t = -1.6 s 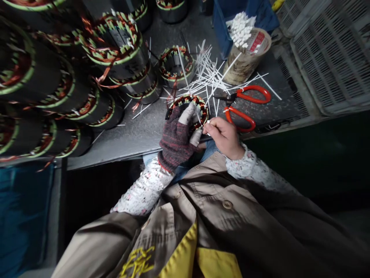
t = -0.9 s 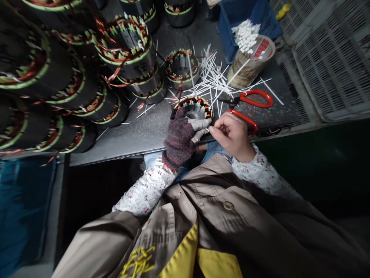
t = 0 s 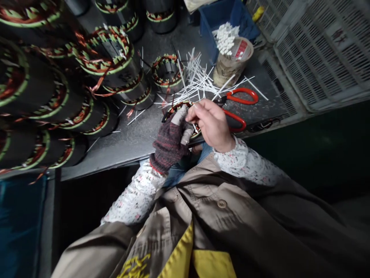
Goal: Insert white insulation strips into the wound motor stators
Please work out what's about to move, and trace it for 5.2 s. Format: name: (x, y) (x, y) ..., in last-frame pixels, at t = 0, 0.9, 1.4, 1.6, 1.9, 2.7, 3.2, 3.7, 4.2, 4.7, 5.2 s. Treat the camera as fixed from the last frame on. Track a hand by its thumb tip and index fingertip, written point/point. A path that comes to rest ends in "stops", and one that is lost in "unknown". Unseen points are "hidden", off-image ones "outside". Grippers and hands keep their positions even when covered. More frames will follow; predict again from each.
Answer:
wound motor stator: (183, 120) (184, 123) (185, 123) (185, 123) (184, 122) (85, 19) (82, 23) (78, 28) stops
wound motor stator: (168, 73) (168, 73) (168, 73) (168, 73) (168, 73) (163, 73) (177, 119) (181, 120) (182, 120) (178, 122) (181, 119)
red-handled scissors: (231, 104) (219, 122) (226, 132) (222, 132) (225, 118) (225, 103) stops
white insulation strip: (194, 126) (188, 119) (188, 119) (188, 119) hidden hidden hidden hidden hidden hidden hidden
white insulation strip: hidden hidden hidden hidden hidden hidden hidden hidden (230, 34) (230, 62) (229, 85)
left hand: (191, 130)/(186, 109) (196, 144)/(183, 136) (197, 145)/(185, 136) (197, 145)/(188, 131) (198, 140)/(185, 138) (120, 76)/(98, 35) unknown
right hand: (196, 100)/(193, 116) (210, 119)/(209, 106) (221, 129)/(215, 121) (217, 134)/(210, 126) (221, 121)/(219, 107) (168, 91)/(172, 86) (181, 139)/(185, 134) (239, 60)/(236, 58) (226, 70)/(211, 65) (164, 112)/(169, 117) (233, 115)/(215, 104)

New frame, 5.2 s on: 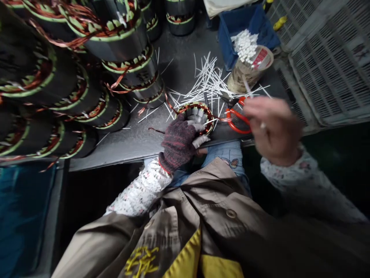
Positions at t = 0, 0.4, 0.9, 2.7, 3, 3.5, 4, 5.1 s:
wound motor stator: (194, 122) (196, 119) hidden (197, 122) (197, 123) (204, 120) (193, 121) (194, 121)
white insulation strip: (250, 93) (218, 143) (205, 128) (202, 121) (202, 121) (202, 121) hidden hidden
white insulation strip: hidden hidden hidden hidden hidden hidden (222, 124) (209, 133)
right hand: (250, 123)/(233, 111) (231, 166)/(223, 169) (215, 138)/(209, 141) (196, 142)/(203, 136) (201, 138)/(203, 136) (255, 70)/(260, 73) (231, 152)/(227, 154) (211, 134)/(208, 138)

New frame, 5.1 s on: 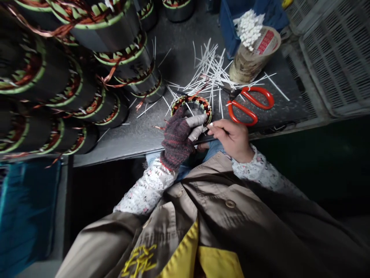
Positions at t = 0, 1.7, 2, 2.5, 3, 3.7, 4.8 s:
white insulation strip: (208, 127) (196, 114) (199, 114) hidden hidden hidden hidden
white insulation strip: hidden hidden hidden hidden (230, 106) (214, 133) (208, 126)
right hand: (210, 128)/(207, 132) (209, 132)/(200, 127) (212, 126)/(206, 123) (251, 48)/(254, 51) (229, 145)/(226, 144) (227, 132)/(219, 141) (210, 126)/(207, 133)

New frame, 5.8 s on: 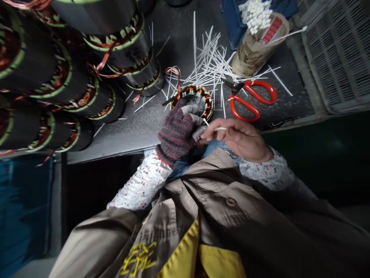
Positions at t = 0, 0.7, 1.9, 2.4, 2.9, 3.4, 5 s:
wound motor stator: (193, 105) (199, 108) (197, 110) (194, 110) (200, 110) hidden hidden
red-handled scissors: (245, 95) (244, 98) (238, 128) (234, 127) (242, 100) (257, 90) (257, 90)
white insulation strip: (208, 124) (217, 129) (217, 129) (217, 129) hidden hidden hidden
left hand: (207, 126)/(201, 123) (213, 133)/(205, 116) (208, 135)/(193, 128) (203, 132)/(192, 126) (210, 133)/(195, 131) unknown
right hand: (230, 133)/(223, 144) (241, 105)/(243, 100) (233, 128)/(227, 117) (232, 128)/(224, 116) (240, 103)/(237, 85) (190, 93)/(183, 72) (131, 11)/(133, 1)

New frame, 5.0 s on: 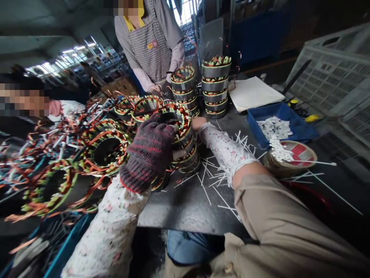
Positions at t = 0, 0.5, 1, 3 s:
wound motor stator: (172, 122) (173, 125) (167, 127) (168, 94)
wound motor stator: (183, 79) (183, 79) (183, 79) (203, 111)
stack of wound stators: (186, 102) (186, 102) (186, 102) (209, 150)
left hand: (186, 146)/(179, 136) (183, 146)/(177, 135) (168, 142)/(176, 128) (229, 128)/(211, 115)
right hand: (187, 125)/(189, 120) (193, 135)/(195, 130) (219, 151)/(220, 156) (220, 151)/(219, 143)

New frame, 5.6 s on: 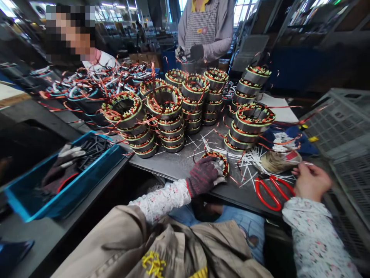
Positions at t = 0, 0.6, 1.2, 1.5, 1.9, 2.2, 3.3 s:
wound motor stator: (214, 166) (217, 164) (219, 165) (218, 164) (217, 163) (221, 162) (227, 168)
white insulation strip: (302, 162) (252, 177) (226, 178) (227, 177) (234, 177) (240, 177) hidden
left hand: (226, 180)/(221, 176) (227, 182)/(226, 164) (227, 178)/(224, 158) unknown
right hand: (298, 159)/(308, 166) (254, 198)/(250, 198) (233, 181)/(230, 185) (231, 177)/(227, 182) (224, 175)/(230, 186) (245, 181)/(237, 188) (232, 180)/(231, 180)

